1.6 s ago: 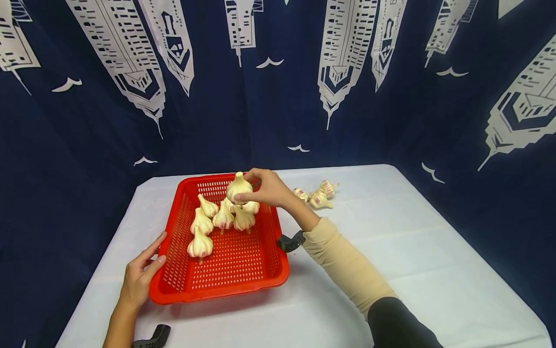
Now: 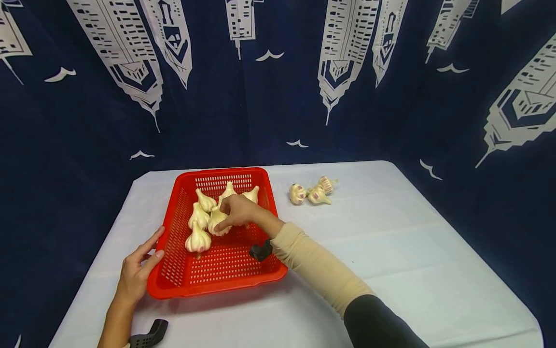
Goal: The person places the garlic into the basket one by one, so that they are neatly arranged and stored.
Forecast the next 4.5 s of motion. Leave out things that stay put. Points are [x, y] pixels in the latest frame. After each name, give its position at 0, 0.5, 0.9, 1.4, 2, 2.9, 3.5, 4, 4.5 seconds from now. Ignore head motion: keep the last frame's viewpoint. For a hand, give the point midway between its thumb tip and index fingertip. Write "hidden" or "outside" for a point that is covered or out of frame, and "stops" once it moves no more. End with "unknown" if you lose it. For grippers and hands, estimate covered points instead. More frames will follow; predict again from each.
white garlic bulb: [218, 222] [220, 231] [221, 230] [225, 229] stops
right hand: [225, 223] [227, 230] [228, 230] [225, 220] [224, 214] [270, 182] [304, 178] [319, 183] [323, 192]

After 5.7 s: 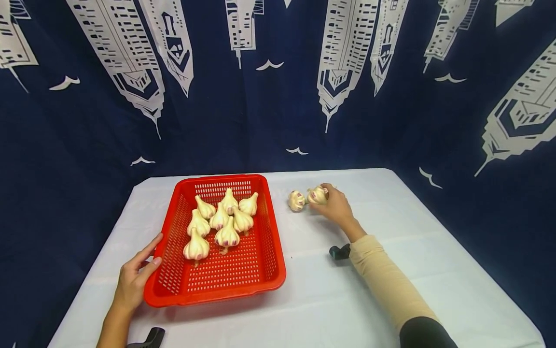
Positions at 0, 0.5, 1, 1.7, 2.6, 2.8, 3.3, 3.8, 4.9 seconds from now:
white garlic bulb: [317, 196] [300, 189] [283, 191] [258, 201] [233, 207] [237, 216] [243, 228] [246, 235] [250, 240]
right hand: [322, 195] [304, 189] [286, 191] [259, 201] [242, 215] [243, 220] [247, 224] [251, 233] [251, 217]

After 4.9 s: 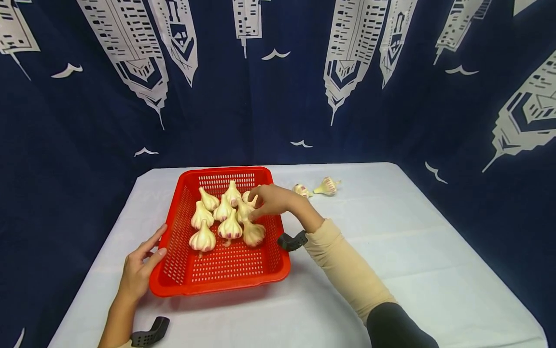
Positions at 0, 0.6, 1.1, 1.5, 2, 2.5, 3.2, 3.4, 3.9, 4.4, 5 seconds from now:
white garlic bulb: [301, 190] [301, 190] [301, 190] [301, 190] [301, 190] [301, 193] [304, 190] [302, 185] [292, 178] [279, 182] [259, 192]
right hand: [256, 210] [270, 199] [293, 185] [308, 183] [309, 190] [308, 194] [308, 191] [306, 186] [294, 181] [280, 185] [261, 197]

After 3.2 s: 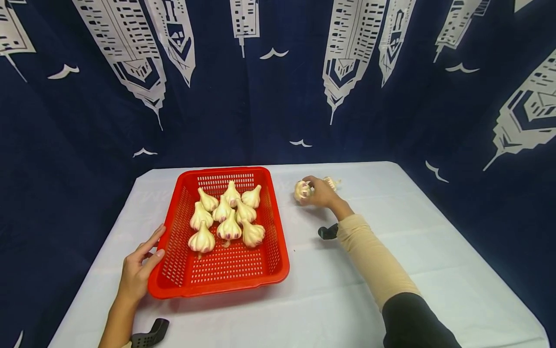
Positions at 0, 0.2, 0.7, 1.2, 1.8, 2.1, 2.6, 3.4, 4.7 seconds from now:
white garlic bulb: [302, 190] [300, 185] [290, 178] [276, 182] [256, 193] [248, 197] [228, 204] [205, 234] [219, 262]
right hand: [308, 191] [306, 186] [293, 181] [279, 185] [259, 197] [251, 202] [232, 209] [209, 238] [223, 264]

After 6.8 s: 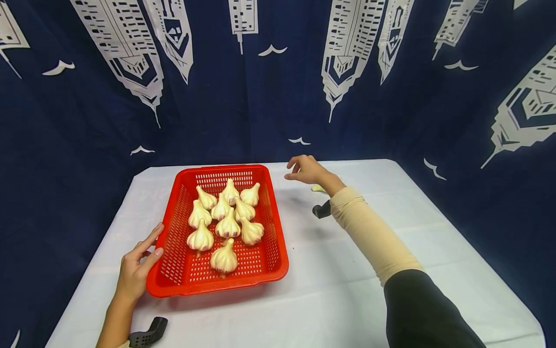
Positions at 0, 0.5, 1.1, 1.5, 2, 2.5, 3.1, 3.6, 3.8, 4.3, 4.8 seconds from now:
white garlic bulb: [319, 188] [319, 188] [320, 184] [321, 186] [325, 185] [324, 179] [312, 177] [301, 180] [294, 178] [277, 183] [259, 193]
right hand: [293, 174] [322, 179] [328, 183] [326, 185] [335, 186] [328, 181] [316, 178] [304, 180] [299, 179] [283, 183] [266, 195]

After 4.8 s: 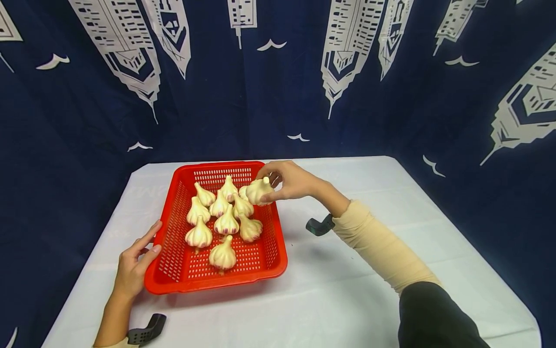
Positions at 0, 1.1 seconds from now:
white garlic bulb: [259, 191] [245, 240]
right hand: [265, 192] [249, 239]

